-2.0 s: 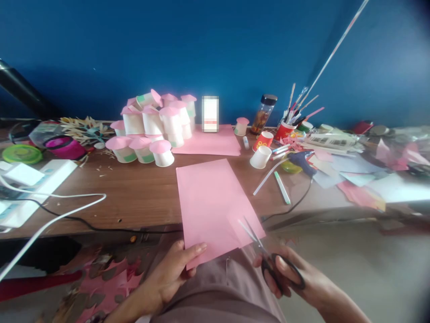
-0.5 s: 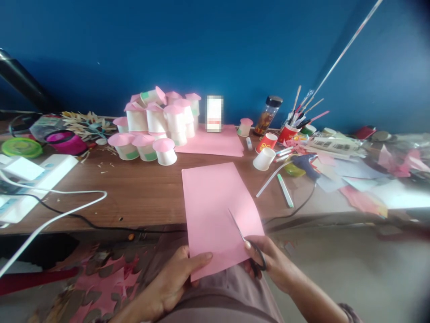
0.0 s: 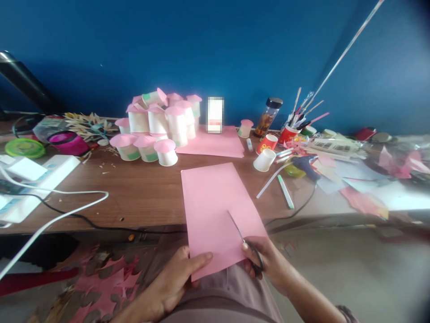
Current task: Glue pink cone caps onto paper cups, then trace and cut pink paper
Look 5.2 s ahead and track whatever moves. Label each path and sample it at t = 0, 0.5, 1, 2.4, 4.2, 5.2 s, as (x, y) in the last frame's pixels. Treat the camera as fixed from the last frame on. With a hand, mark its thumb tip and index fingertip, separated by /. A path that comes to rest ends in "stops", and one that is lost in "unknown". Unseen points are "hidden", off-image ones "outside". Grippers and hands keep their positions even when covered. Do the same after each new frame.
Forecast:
black-handled scissors: (249, 247) (247, 239) (246, 237) (244, 229) (244, 227) (244, 223)
pink paper sheet: (219, 217) (220, 223) (221, 225) (222, 228) (225, 236) (228, 242)
left hand: (214, 253)/(216, 251) (216, 261)/(225, 253) (219, 264)/(228, 251) (221, 266)/(227, 256) (207, 226)/(208, 241) (212, 235)/(211, 250)
right hand: (241, 242)/(246, 261) (240, 234)/(244, 255) (238, 230)/(241, 250) (236, 226)/(240, 244) (235, 222)/(245, 238) (236, 216)/(246, 233)

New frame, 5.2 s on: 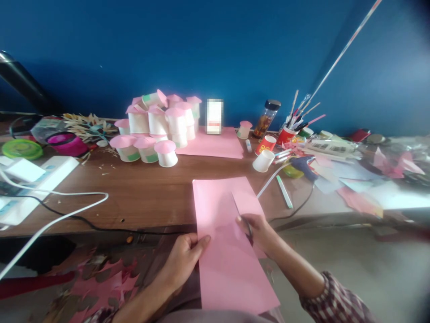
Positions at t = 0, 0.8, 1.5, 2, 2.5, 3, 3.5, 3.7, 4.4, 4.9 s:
black-handled scissors: (244, 223) (246, 219) (245, 207) (239, 161) (234, 151) (233, 147) (236, 146) (237, 152) (252, 144) (268, 125)
pink paper sheet: (228, 242) (229, 242) (229, 240) (224, 186) (221, 171) (219, 173) (216, 172) (216, 177) (213, 178) (220, 154)
left hand: (213, 235)/(212, 250) (211, 224)/(209, 237) (211, 221)/(211, 234) (211, 168)/(214, 175) (211, 155)/(212, 164) (208, 157)/(212, 166) (205, 155)/(209, 160) (204, 154)/(207, 158) (211, 161)/(216, 156) (174, 143)/(206, 150)
right hand: (236, 216)/(246, 233) (238, 214)/(246, 232) (237, 201)/(242, 216) (230, 155)/(240, 166) (226, 144)/(233, 155) (224, 143)/(231, 152) (231, 137)/(230, 144) (230, 144)/(230, 149) (241, 141)/(241, 144) (268, 112)/(267, 118)

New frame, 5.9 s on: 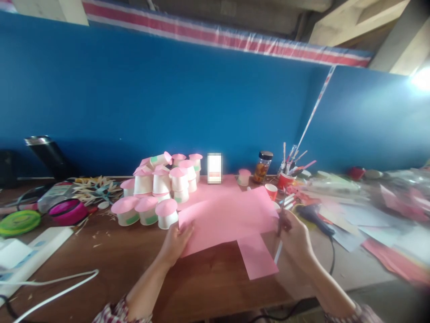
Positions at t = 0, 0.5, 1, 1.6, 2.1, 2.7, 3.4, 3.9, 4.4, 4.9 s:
black-handled scissors: (279, 221) (280, 227) (280, 234) (262, 255) (260, 249) (259, 248) stops
pink paper sheet: (227, 219) (225, 229) (214, 218) (213, 217) (217, 221) (217, 222) (217, 222) (217, 222) (219, 225) (219, 226)
left hand: (196, 220)/(196, 226) (193, 232)/(195, 235) (186, 227)/(187, 226) (186, 227)/(187, 226) (189, 228)/(190, 227) (191, 229)/(192, 228) (191, 229)/(192, 227) (192, 229)/(193, 227) stops
right hand: (274, 220)/(274, 216) (270, 223)/(270, 220) (273, 232)/(268, 230) (257, 258)/(253, 260) (256, 251)/(250, 255) (256, 251)/(252, 256) (252, 252)/(255, 259) (254, 249)/(251, 257) (253, 247)/(249, 253) (251, 245)/(250, 253)

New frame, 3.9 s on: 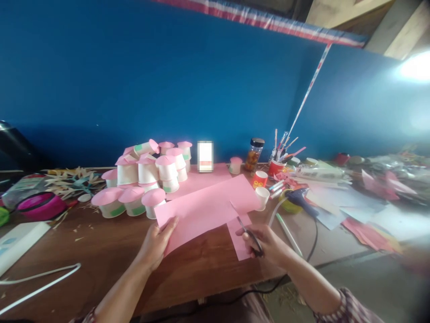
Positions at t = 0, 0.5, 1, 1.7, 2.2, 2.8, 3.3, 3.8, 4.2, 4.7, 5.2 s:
black-handled scissors: (247, 232) (246, 230) (245, 230) (245, 229) (247, 230) (248, 225) (247, 225) (246, 223) (245, 222) (244, 224) (247, 239)
pink paper sheet: (207, 209) (209, 212) (208, 213) (204, 215) (203, 218) (204, 219) (204, 218) (204, 217) (203, 217) (202, 217) (193, 206)
small pink paper piece: hidden hidden hidden hidden hidden hidden hidden hidden (247, 200) (242, 201) (237, 214)
right hand: (242, 233)/(240, 240) (241, 231)/(238, 237) (240, 229)/(239, 237) (239, 229)/(235, 231) (239, 225)/(244, 241) (244, 219)/(241, 236) (243, 217)/(241, 235) (242, 218)/(240, 232) (244, 219)/(241, 229) (236, 220)/(242, 230) (241, 241)/(239, 245)

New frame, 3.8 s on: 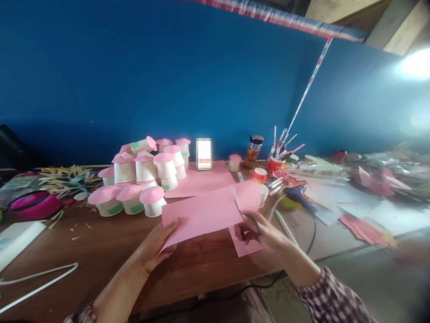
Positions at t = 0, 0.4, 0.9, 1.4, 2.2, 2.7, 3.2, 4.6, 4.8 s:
black-handled scissors: (246, 220) (245, 219) (243, 221) (246, 236) (234, 247) (230, 233) (229, 232) (228, 228) (227, 228)
pink paper sheet: (203, 215) (203, 215) (202, 214) (193, 203) (204, 194) (205, 198) (206, 199) stops
small pink paper piece: hidden (247, 197) (241, 198) (236, 211) (236, 211) hidden hidden hidden hidden
right hand: (242, 215)/(240, 229) (243, 216)/(240, 226) (235, 217)/(241, 227) (240, 237)/(238, 242) (225, 252)/(224, 249) (223, 237)/(222, 237) (222, 234)/(220, 235) (221, 230)/(219, 232) (221, 227)/(223, 235)

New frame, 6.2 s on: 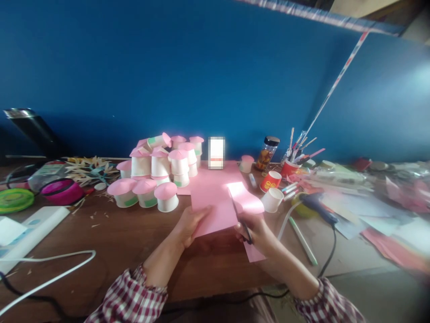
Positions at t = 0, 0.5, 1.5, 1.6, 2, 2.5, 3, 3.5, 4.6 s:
black-handled scissors: (242, 223) (241, 221) (242, 216) (242, 216) (256, 218) (300, 252) (302, 267) (295, 275) (274, 302)
pink paper sheet: (214, 209) (214, 209) (216, 211) (216, 212) (219, 213) (232, 224) stops
long pink paper strip: (254, 251) (254, 251) (254, 251) (254, 251) (254, 251) (278, 241) (290, 258) (253, 249) (209, 257)
small pink paper piece: hidden (248, 197) (245, 199) (244, 199) (241, 203) (255, 223) stops
left hand: (213, 205)/(215, 206) (214, 207)/(217, 207) (216, 211)/(220, 211) (217, 211)/(220, 212) (216, 209)/(213, 210) (257, 268)/(256, 249) (249, 265)/(250, 273) (189, 226)/(189, 227) (173, 259)/(155, 279)
right hand: (233, 224)/(240, 231) (231, 224)/(237, 228) (233, 218)/(236, 224) (233, 218)/(237, 224) (249, 215)/(246, 219) (293, 250)/(280, 245) (298, 268)/(282, 262) (290, 277)/(275, 268) (267, 304)/(254, 296)

